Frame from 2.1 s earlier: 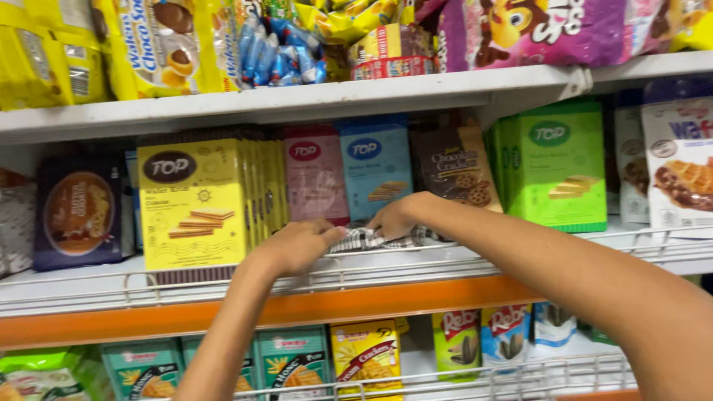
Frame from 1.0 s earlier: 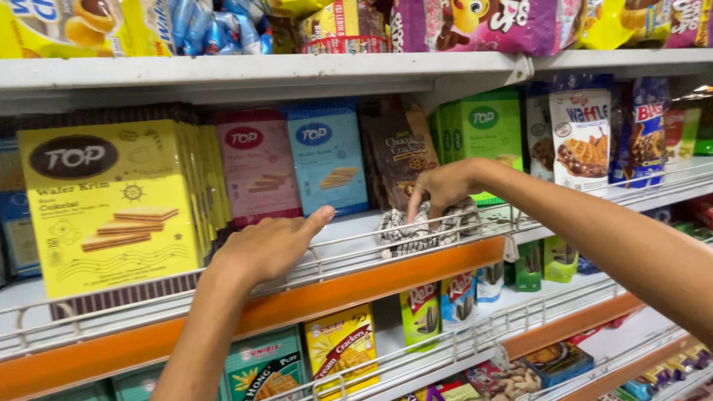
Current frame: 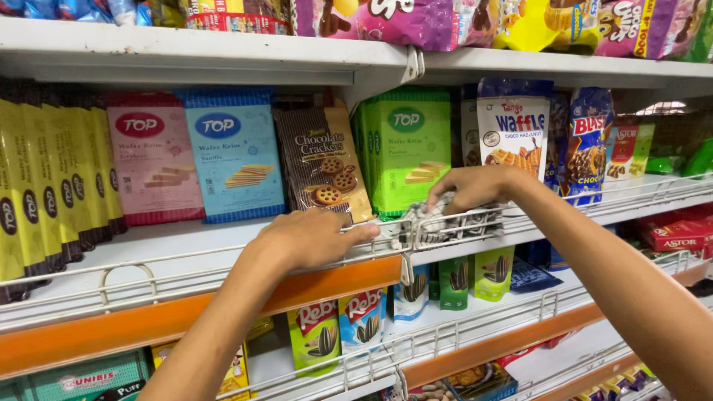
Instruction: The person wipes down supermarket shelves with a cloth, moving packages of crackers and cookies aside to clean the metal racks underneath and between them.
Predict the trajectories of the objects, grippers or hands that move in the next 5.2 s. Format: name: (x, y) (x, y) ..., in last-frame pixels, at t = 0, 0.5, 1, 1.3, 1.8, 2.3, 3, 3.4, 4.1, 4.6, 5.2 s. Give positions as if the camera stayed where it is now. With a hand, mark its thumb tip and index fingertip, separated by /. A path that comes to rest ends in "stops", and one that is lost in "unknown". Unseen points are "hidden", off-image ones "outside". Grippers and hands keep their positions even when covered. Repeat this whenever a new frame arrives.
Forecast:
black-and-white checkered cloth: (448, 222) (413, 211) (368, 230) (274, 250) (169, 269) (178, 250) (139, 239) (211, 236) (256, 230) (233, 238) (233, 239)
left hand: (373, 231)/(336, 239) (354, 234)/(319, 231) (247, 200)/(230, 199) (235, 188)/(225, 187) (43, 242)/(35, 250) (6, 259)/(12, 287) (13, 259)/(11, 290) (16, 255)/(17, 286) (28, 252)/(22, 291) (28, 255)/(21, 292) outside
right hand: (451, 221)/(434, 217) (413, 202)/(396, 197) (352, 241)/(334, 237) (261, 257)/(244, 245) (130, 277)/(131, 259) (116, 263)/(139, 248) (122, 261)/(118, 233) (181, 248)/(172, 226) (214, 241)/(218, 223) (209, 245)/(196, 234) (207, 253)/(219, 249)

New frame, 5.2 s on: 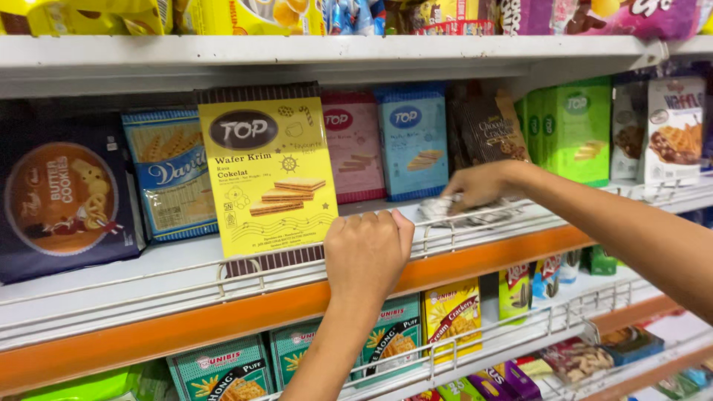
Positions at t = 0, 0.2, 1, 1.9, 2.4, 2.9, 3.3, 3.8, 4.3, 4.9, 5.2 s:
black-and-white checkered cloth: (466, 212) (432, 237) (523, 207) (587, 222) (546, 227) (464, 241) (350, 259) (401, 247) (350, 272) (463, 245) (585, 233)
left hand: (395, 212)/(382, 235) (397, 218)/(382, 237) (403, 216)/(386, 238) (405, 217)/(388, 238) (406, 211)/(391, 233) (367, 251)/(367, 224) (73, 289)/(60, 294) (57, 294)/(46, 303) (66, 290)/(66, 302) (63, 285)/(66, 298) (53, 291)/(53, 301)
right hand: (450, 222)/(442, 221) (403, 234)/(399, 232) (517, 211)/(493, 201) (578, 237)/(582, 190) (551, 241)/(561, 197) (452, 271)/(461, 220) (324, 282)/(342, 228) (388, 253)/(426, 213) (331, 296)/(343, 240) (462, 266)/(487, 219) (570, 237)/(609, 202)

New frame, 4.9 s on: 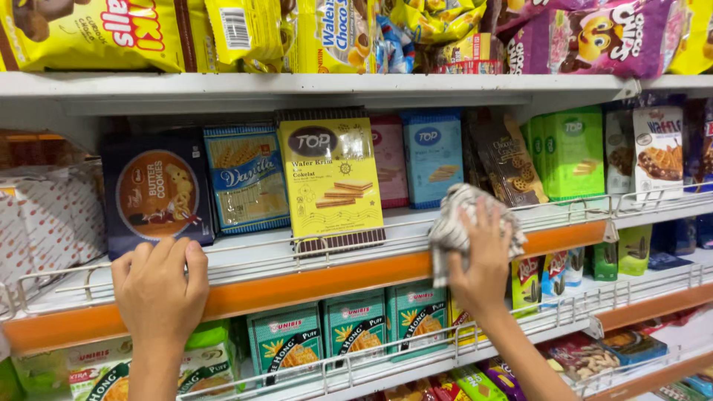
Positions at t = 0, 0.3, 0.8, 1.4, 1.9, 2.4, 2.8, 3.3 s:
black-and-white checkered cloth: (470, 228) (565, 219) (272, 257) (197, 282) (150, 284) (84, 282) (264, 256) (177, 278)
left hand: (193, 246)/(190, 258) (192, 247)/(187, 256) (166, 266)/(162, 244) (68, 305)/(64, 264) (39, 334)/(38, 285) outside outside outside
right hand: (470, 245)/(488, 208) (553, 222)/(582, 195) (250, 292)/(242, 245) (175, 323)/(177, 273) (123, 330)/(124, 280) (48, 327)/(48, 277) (241, 263)/(273, 223) (160, 305)/(163, 254)

